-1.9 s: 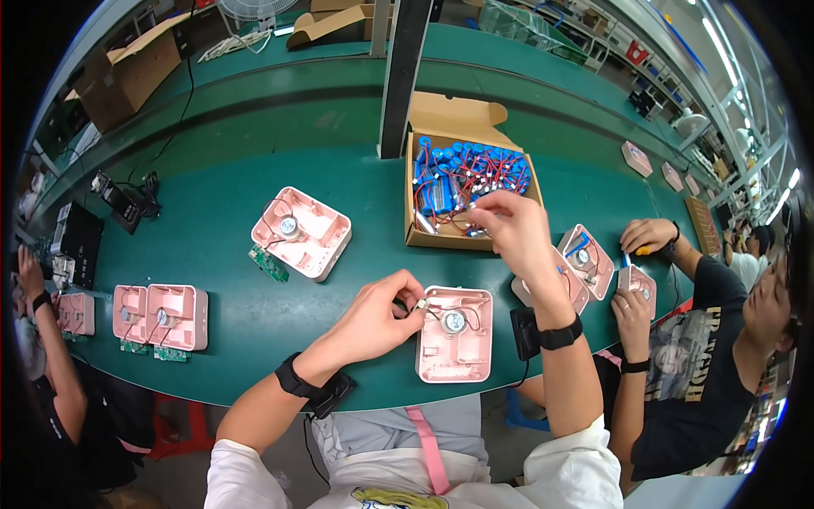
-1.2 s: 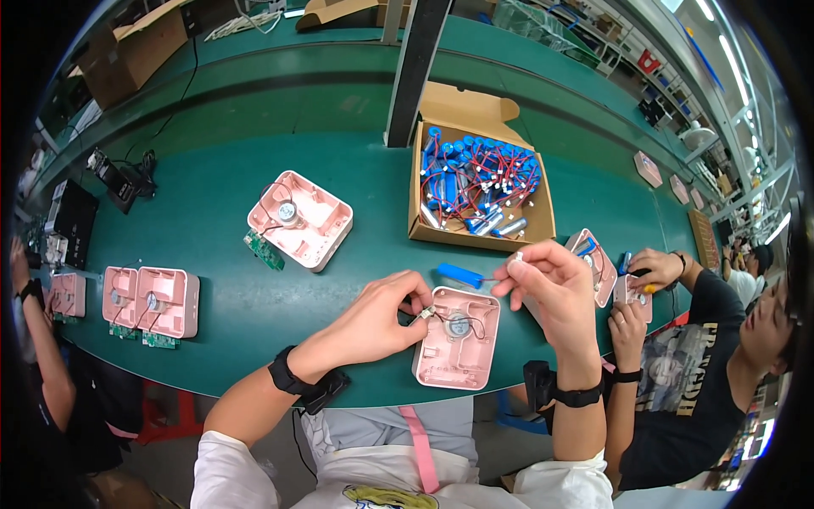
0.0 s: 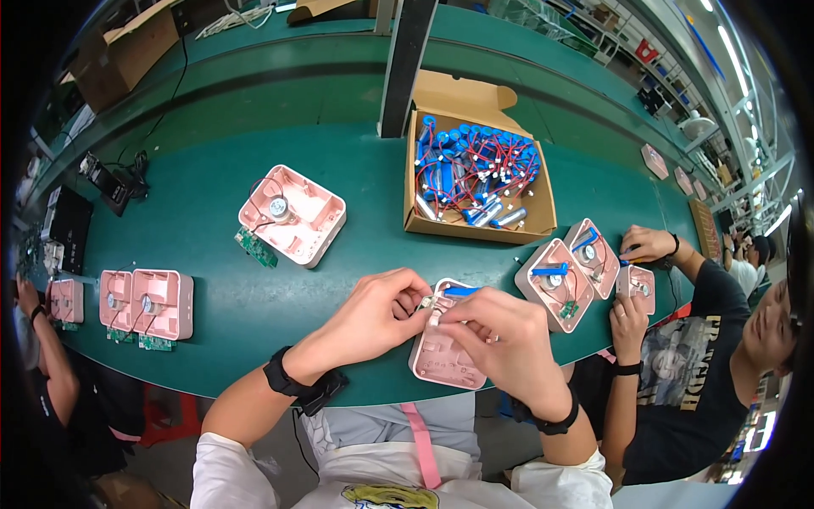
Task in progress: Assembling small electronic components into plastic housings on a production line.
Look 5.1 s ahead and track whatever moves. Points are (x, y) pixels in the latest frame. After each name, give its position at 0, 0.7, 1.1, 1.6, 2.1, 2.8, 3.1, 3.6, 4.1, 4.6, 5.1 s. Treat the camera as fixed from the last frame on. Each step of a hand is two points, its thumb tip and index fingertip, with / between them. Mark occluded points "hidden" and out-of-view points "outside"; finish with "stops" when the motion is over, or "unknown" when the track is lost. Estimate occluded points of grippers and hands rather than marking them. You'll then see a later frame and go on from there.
pink plastic housing with speaker: (448, 337) (448, 337) (448, 337) (448, 337) (460, 332) (531, 294) (551, 291) stops
pink plastic housing with speaker: (293, 215) (293, 215) (293, 215) (293, 215) (293, 215) (297, 219) (368, 286) (420, 330) stops
blue battery with wire lead: (462, 291) (459, 288) (467, 290) (461, 290) (458, 293) (522, 275) (543, 264) stops
small green circuit board: (425, 303) (432, 304) (440, 312) (447, 325) (455, 339) (527, 324) (558, 315) stops
small green circuit board: (257, 248) (257, 248) (257, 248) (257, 248) (257, 248) (254, 251) (311, 293) (372, 291) (386, 295) (392, 294) (400, 296)
left hand: (427, 314)/(423, 298) (432, 308)/(439, 294) (431, 315)/(442, 297) (437, 319)/(429, 314) (434, 338)/(437, 328) (327, 262)/(327, 247) (371, 352)/(378, 341) (382, 298)/(378, 274) (396, 294)/(393, 285) (397, 298)/(399, 288) (399, 300)/(403, 286)
right hand: (447, 332)/(447, 320) (457, 309)/(452, 301) (462, 315)/(456, 307) (458, 313)/(451, 307) (429, 388)/(447, 333) (524, 333)/(525, 313) (500, 338)/(511, 307) (451, 300)/(445, 287) (487, 287)/(464, 284) (421, 305)/(422, 304) (418, 300)/(421, 299)

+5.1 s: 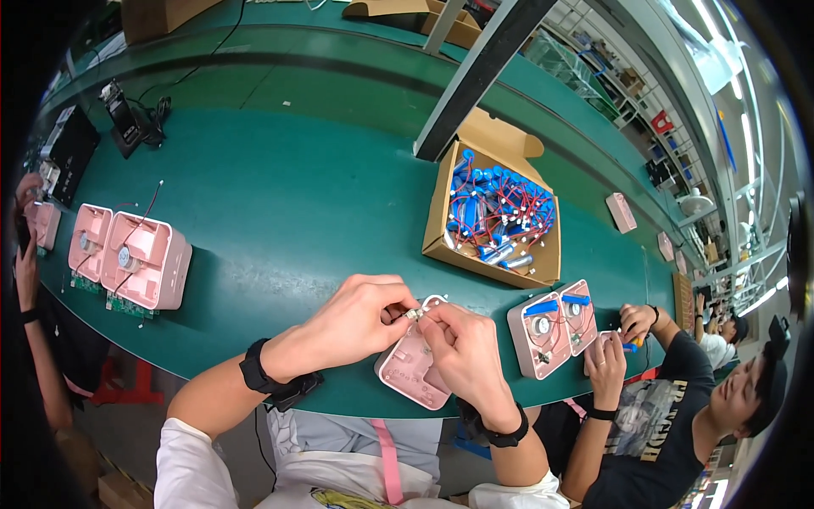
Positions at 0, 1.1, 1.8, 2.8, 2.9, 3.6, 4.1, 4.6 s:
pink plastic housing with speaker: (418, 356) (427, 358) (428, 346) (442, 352) (444, 352) (439, 357) stops
pink plastic housing with speaker: (141, 257) (141, 257) (160, 253) (283, 236) (283, 236) (301, 245) stops
pink plastic housing with speaker: (90, 242) (90, 242) (110, 217) (259, 152) stops
pink plastic housing with speaker: (172, 276) (172, 276) (191, 272) hidden hidden hidden hidden hidden
blue battery with wire lead: hidden hidden hidden hidden hidden hidden (523, 254) (477, 333)
small green circuit board: (410, 314) (404, 322) (404, 322) (404, 322) (404, 322) (409, 316) (414, 326) (412, 337)
small green circuit board: (127, 307) (127, 307) (138, 296) (236, 257) (236, 257) (244, 264) stops
left hand: (407, 318)/(412, 305) (136, 294)/(106, 259) (129, 247)/(103, 211) (260, 207)/(237, 147) (249, 204)/(227, 148) (416, 317)/(414, 284) (415, 338)/(412, 317) (412, 348)/(419, 327)
right hand: (425, 322)/(426, 321) (433, 340)/(443, 314) (408, 367)/(422, 325) (429, 374)/(451, 332) (436, 375)/(457, 337) (532, 277)/(537, 262) (598, 245)/(588, 241) (539, 287)/(532, 279)

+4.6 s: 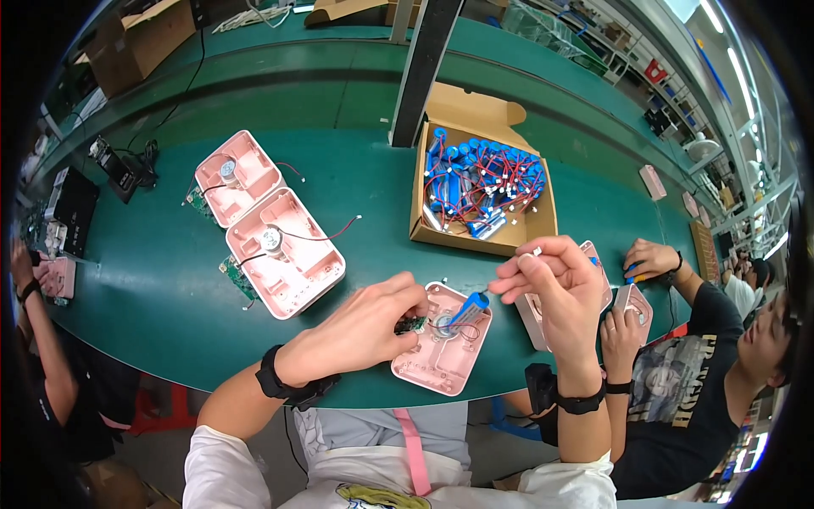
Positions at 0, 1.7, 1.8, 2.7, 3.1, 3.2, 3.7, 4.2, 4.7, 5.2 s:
pink plastic housing with speaker: (443, 340) (443, 340) (443, 340) (443, 340) (443, 340) (437, 341) (495, 340) (554, 307) stops
pink plastic housing with speaker: (285, 252) (285, 252) (285, 252) (285, 252) (285, 252) (285, 252) (285, 252) (287, 249) (357, 303) (436, 330)
blue battery with wire lead: (467, 312) hidden hidden (486, 308) (486, 304) (489, 305) (501, 308) (549, 276) stops
small green circuit board: (410, 324) (417, 313) (417, 314) (414, 323) (414, 318) (416, 316) (497, 319) (562, 319) stops
small green circuit board: (238, 277) (238, 277) (238, 277) (238, 277) (238, 277) (238, 277) (238, 277) (258, 290) (281, 304) (387, 317)
left hand: (411, 336)/(415, 313) (416, 321)/(412, 307) (416, 321)/(413, 308) (415, 326)/(416, 313) (411, 328)/(415, 312) (410, 330)/(416, 309) (406, 350)/(423, 324) (299, 311)/(293, 299) (331, 379)/(337, 374) (391, 386)/(408, 377)
right hand: (526, 255)/(517, 247) (437, 321)/(442, 318) (437, 321)/(443, 318) (434, 323)/(439, 323) (434, 325)/(438, 312) (432, 340)/(437, 314) (462, 380)/(477, 344) (538, 345)/(552, 318) (456, 363)/(465, 337) (490, 372)/(487, 357)

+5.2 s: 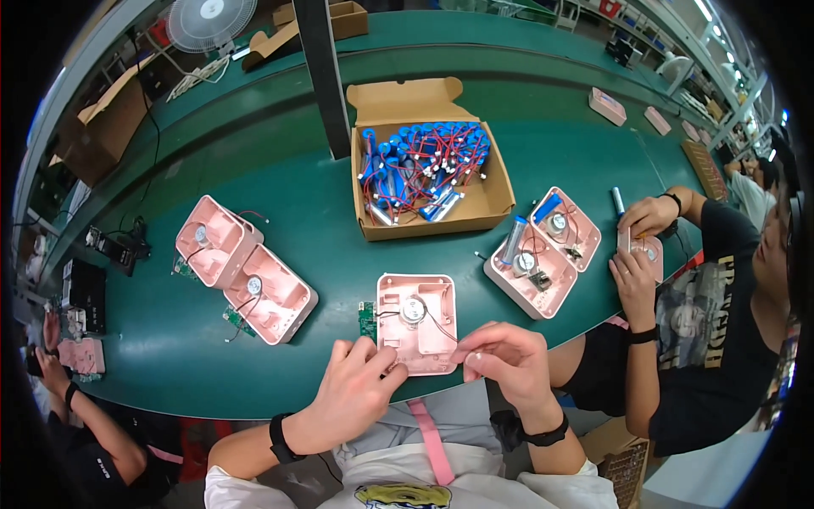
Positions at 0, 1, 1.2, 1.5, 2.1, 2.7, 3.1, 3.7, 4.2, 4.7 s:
pink plastic housing with speaker: (416, 323) (412, 339) stops
blue battery with wire lead: hidden hidden hidden hidden hidden hidden hidden (422, 208) (417, 205) (421, 295)
small green circuit board: (368, 321) (385, 319) (387, 314) (390, 317) stops
left hand: (386, 385)/(399, 374) (396, 324)/(389, 304) (396, 326)/(391, 308) (398, 326)/(394, 311) stops
right hand: (472, 355)/(465, 341) (438, 317)/(439, 308) (412, 314)/(420, 309) (412, 319)/(420, 314) (414, 317)/(419, 312) (415, 316)/(417, 309) (475, 210)/(475, 203) (471, 166)/(474, 163) (467, 132)/(464, 129) (470, 231)/(475, 215)

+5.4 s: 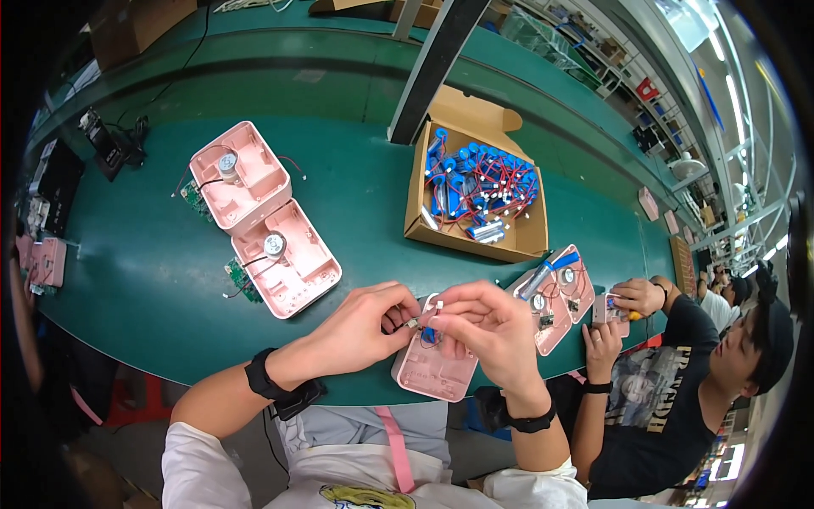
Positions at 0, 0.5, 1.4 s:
blue battery with wire lead: (430, 335) (462, 303) (447, 305)
right hand: (441, 315)/(444, 293) (486, 276)/(478, 270) (421, 329)/(428, 326)

